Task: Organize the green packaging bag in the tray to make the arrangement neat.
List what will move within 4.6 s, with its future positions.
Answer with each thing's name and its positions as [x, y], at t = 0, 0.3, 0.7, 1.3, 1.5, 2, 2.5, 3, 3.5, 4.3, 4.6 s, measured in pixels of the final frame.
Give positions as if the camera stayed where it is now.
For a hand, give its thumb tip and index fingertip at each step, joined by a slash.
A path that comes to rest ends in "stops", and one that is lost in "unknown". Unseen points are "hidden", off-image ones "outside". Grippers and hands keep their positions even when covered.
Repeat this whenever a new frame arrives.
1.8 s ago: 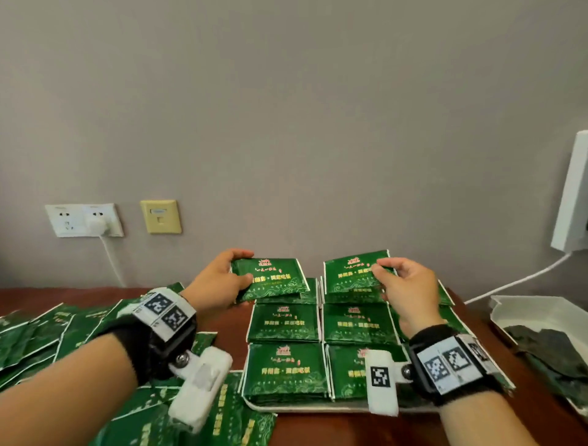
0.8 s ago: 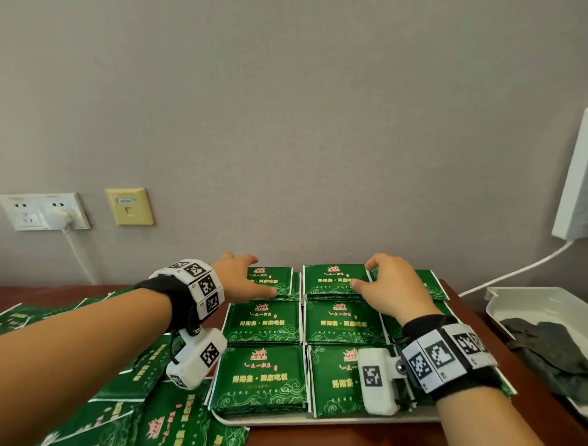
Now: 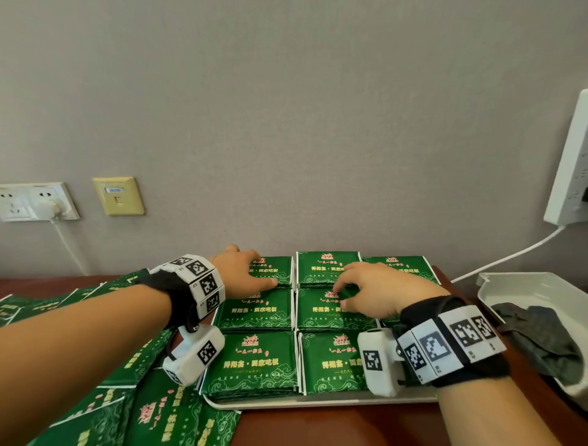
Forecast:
green packaging bag: outside outside outside outside outside outside outside outside [183, 440] [250, 307] [256, 307]
green packaging bag: outside outside outside outside outside outside outside outside outside [381, 307] [415, 293]
left hand: [278, 280]/[261, 256] [274, 281]/[258, 255] [222, 337]/[201, 343] outside outside [100, 431]/[77, 429] outside/[131, 404] [114, 417]/[120, 402] outside/[155, 418] [242, 324]/[238, 291] [258, 329]/[240, 293]
right hand: [339, 301]/[329, 289] [336, 297]/[326, 277] [256, 345]/[261, 336] outside outside outside [310, 442]/outside [333, 411]/[332, 414] outside [411, 320]/[407, 300] [443, 295]/[440, 285]

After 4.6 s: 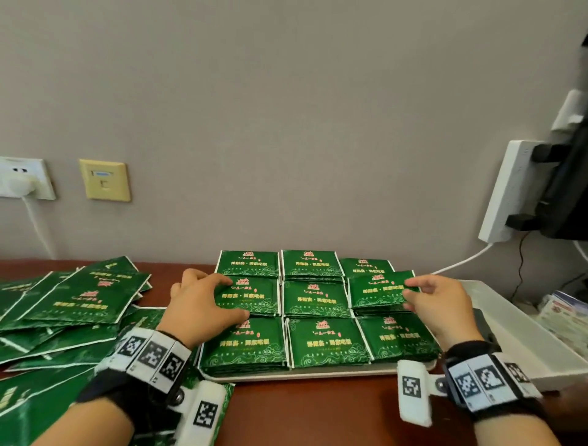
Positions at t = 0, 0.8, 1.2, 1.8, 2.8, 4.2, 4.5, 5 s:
green packaging bag: [382, 289] [378, 298] [376, 298] [377, 298] stops
green packaging bag: hidden hidden hidden hidden outside [161, 417] [162, 427] [147, 431]
left hand: [250, 313]/[232, 282] [253, 310]/[235, 282] [255, 310]/[238, 282] [254, 311]/[237, 283] outside [119, 438]/[154, 386] [147, 402]/[149, 391] [144, 380]/[152, 365]
right hand: [404, 291]/[403, 282] [392, 297]/[396, 288] [368, 316]/[387, 292] [371, 316]/[386, 293] outside [294, 415]/[269, 358] [256, 443]/[246, 416] [263, 392]/[268, 380]

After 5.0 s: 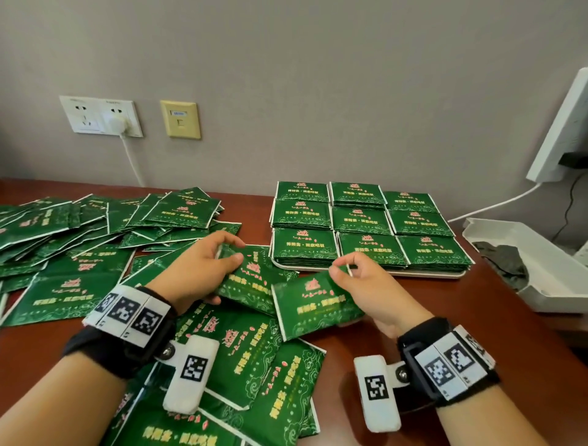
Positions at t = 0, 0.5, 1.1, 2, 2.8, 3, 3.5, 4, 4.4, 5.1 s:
green packaging bag: [253, 278] [265, 243] [399, 159] [408, 198] stops
green packaging bag: [317, 304] [342, 242] [438, 201] [416, 221] [416, 223] [423, 221] stops
green packaging bag: [234, 349] [234, 349] [234, 349] [234, 349] [234, 349] [234, 349] [234, 349] [235, 353] [239, 350] [256, 285]
green packaging bag: [282, 394] [282, 394] [282, 394] [282, 394] [282, 394] [282, 394] [282, 394] [280, 391] [283, 391] [321, 307]
left hand: [242, 254]/[247, 246] [251, 247]/[258, 228] [385, 157]/[387, 147] [406, 194]/[399, 185] [404, 191]/[404, 182] [405, 182]/[406, 176] [398, 205]/[382, 206] [246, 342]/[272, 306] [252, 330]/[240, 305] [225, 296]/[249, 254]
right hand: [325, 269]/[328, 265] [358, 250]/[358, 230] [454, 207]/[454, 197] [432, 218]/[441, 208] [431, 219]/[443, 212] [437, 207]/[450, 204] [392, 194]/[400, 189] [287, 362]/[293, 323] [287, 367]/[301, 353] [339, 301]/[335, 287]

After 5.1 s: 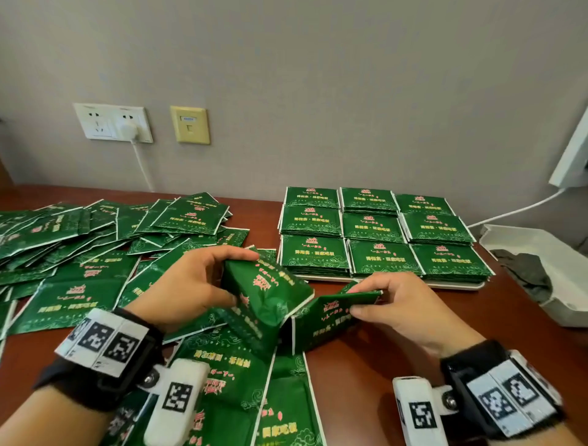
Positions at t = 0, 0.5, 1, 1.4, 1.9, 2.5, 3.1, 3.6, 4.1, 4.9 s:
green packaging bag: [264, 296] [254, 273] [259, 297] [276, 294] [258, 271] [280, 264] [317, 246] stops
green packaging bag: [331, 319] [351, 297] [353, 300] [352, 292] [353, 284] [364, 275] [402, 254] [443, 201] [426, 204] [424, 205]
left hand: [232, 307]/[257, 263] [240, 268]/[245, 258] [241, 290]/[258, 249] [257, 303]/[266, 252] [261, 262]/[253, 262] [268, 242]/[270, 230] [319, 241]/[297, 225] [336, 287]/[309, 236] [325, 270]/[315, 241] [326, 268]/[312, 241]
right hand: [350, 314]/[346, 299] [363, 277]/[357, 276] [365, 278]/[358, 276] [362, 275]/[356, 274] [368, 264]/[361, 263] [382, 265]/[383, 256] [421, 249]/[433, 239] [463, 207]/[468, 197] [441, 203]/[455, 199] [415, 216]/[434, 202]

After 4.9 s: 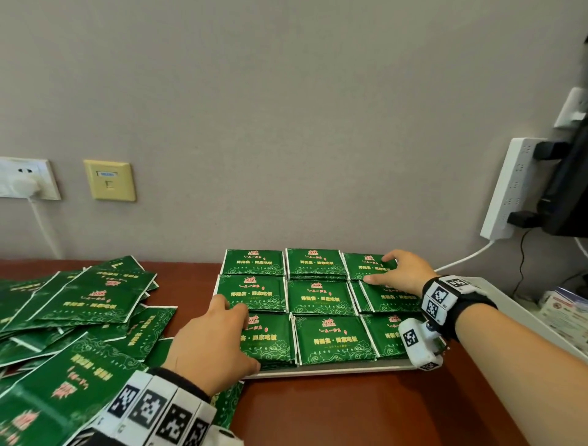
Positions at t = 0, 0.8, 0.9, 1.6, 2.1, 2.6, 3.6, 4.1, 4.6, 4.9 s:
left hand: [265, 364]/[249, 326] [265, 364]/[251, 322] [264, 364]/[251, 322] [285, 356]/[259, 305] [277, 350]/[258, 333] [257, 364]/[244, 326] [219, 421]/[191, 416] outside [126, 441]/[131, 428] [79, 380]/[94, 371]
right hand: [364, 280]/[382, 261] [349, 282]/[355, 255] [349, 281]/[356, 256] [387, 324]/[401, 286] [375, 317]/[386, 287] [371, 318]/[387, 285] [259, 430]/[278, 397] outside [251, 445]/[243, 416] outside/[266, 397]

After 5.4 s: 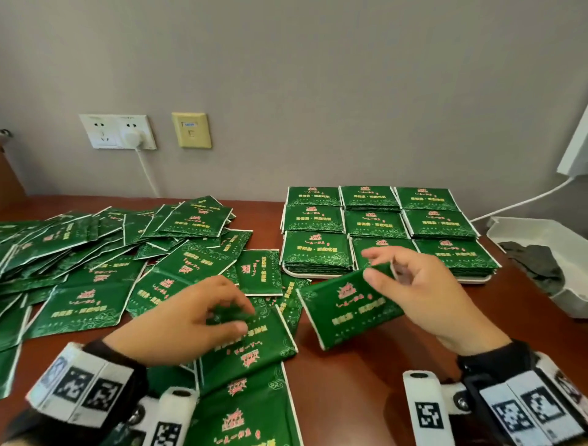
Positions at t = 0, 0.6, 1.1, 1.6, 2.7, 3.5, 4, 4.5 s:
green packaging bag: [246, 345] [261, 325] [278, 274] [373, 203] [386, 222] [383, 220] stops
green packaging bag: [351, 305] [344, 327] [383, 246] [404, 245] [395, 254] [388, 253] stops
left hand: [252, 328]/[258, 313] [246, 332]/[269, 318] [266, 264]/[279, 243] [358, 184]/[365, 183] [370, 235]/[361, 215] [371, 210]/[363, 213] [333, 248]/[326, 249] [234, 293]/[232, 264]
right hand: [364, 272]/[364, 276] [357, 327]/[361, 303] [403, 250]/[398, 244] [411, 258]/[418, 241] [405, 270]/[418, 247] [395, 271]/[413, 251] [391, 271]/[420, 257] [258, 325]/[271, 304]

